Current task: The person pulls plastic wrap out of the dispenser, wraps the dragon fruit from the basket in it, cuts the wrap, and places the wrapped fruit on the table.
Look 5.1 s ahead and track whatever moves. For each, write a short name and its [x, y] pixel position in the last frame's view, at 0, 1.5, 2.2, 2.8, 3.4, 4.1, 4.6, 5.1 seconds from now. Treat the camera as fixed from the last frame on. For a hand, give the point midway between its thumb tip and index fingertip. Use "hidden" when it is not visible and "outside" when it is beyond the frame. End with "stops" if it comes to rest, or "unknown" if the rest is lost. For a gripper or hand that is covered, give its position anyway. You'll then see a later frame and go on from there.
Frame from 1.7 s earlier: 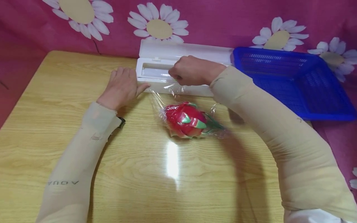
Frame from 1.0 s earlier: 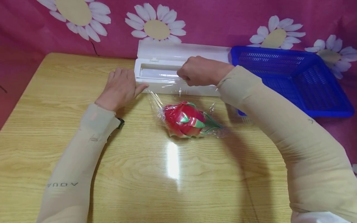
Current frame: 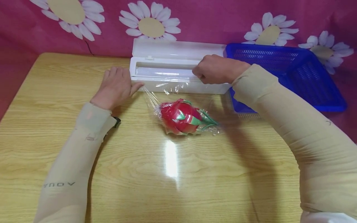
small green slide cutter: [195, 76] [214, 78] [217, 80] [216, 80] [218, 80] hidden hidden [230, 78]
left hand: [138, 85] [138, 84] [138, 85] [138, 85] [138, 85] [137, 86] [141, 85] [150, 87]
right hand: [206, 79] [222, 80] [225, 80] [224, 81] [226, 82] [221, 82] [210, 82] [207, 86]

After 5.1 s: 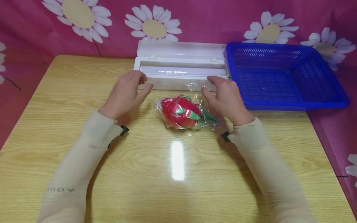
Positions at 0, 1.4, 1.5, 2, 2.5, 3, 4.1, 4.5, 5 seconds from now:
left hand: [152, 84] [156, 87] [157, 87] [159, 87] [159, 87] [160, 88] [158, 94] stops
right hand: [206, 84] [210, 92] [210, 92] [212, 90] [206, 91] [209, 89] [210, 100] [205, 99] [205, 97]

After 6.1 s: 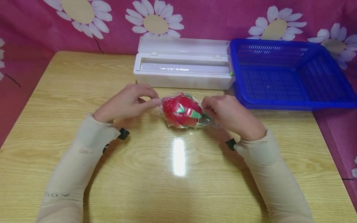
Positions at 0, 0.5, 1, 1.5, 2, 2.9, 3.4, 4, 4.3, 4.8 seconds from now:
right hand: [205, 111] [206, 111] [205, 113] [209, 113] [210, 113] [209, 114] [210, 111] [211, 119] stops

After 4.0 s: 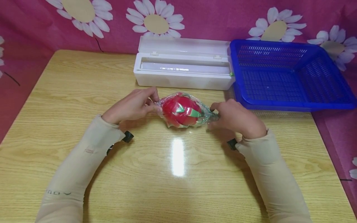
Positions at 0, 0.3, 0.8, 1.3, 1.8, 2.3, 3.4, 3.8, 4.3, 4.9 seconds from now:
left hand: [162, 107] [163, 107] [162, 107] [163, 104] [171, 99] [178, 108] [180, 110] [176, 110] [170, 109] [165, 107]
right hand: [211, 119] [213, 119] [211, 121] [210, 119] [204, 106] [190, 111] [189, 108] [201, 112] [203, 109] [210, 119]

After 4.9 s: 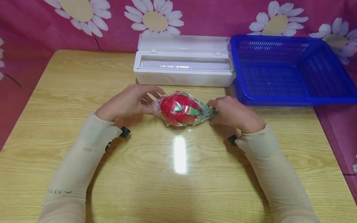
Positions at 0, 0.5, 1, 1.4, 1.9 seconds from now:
right hand: [211, 117] [215, 113] [213, 114] [217, 112] [210, 109]

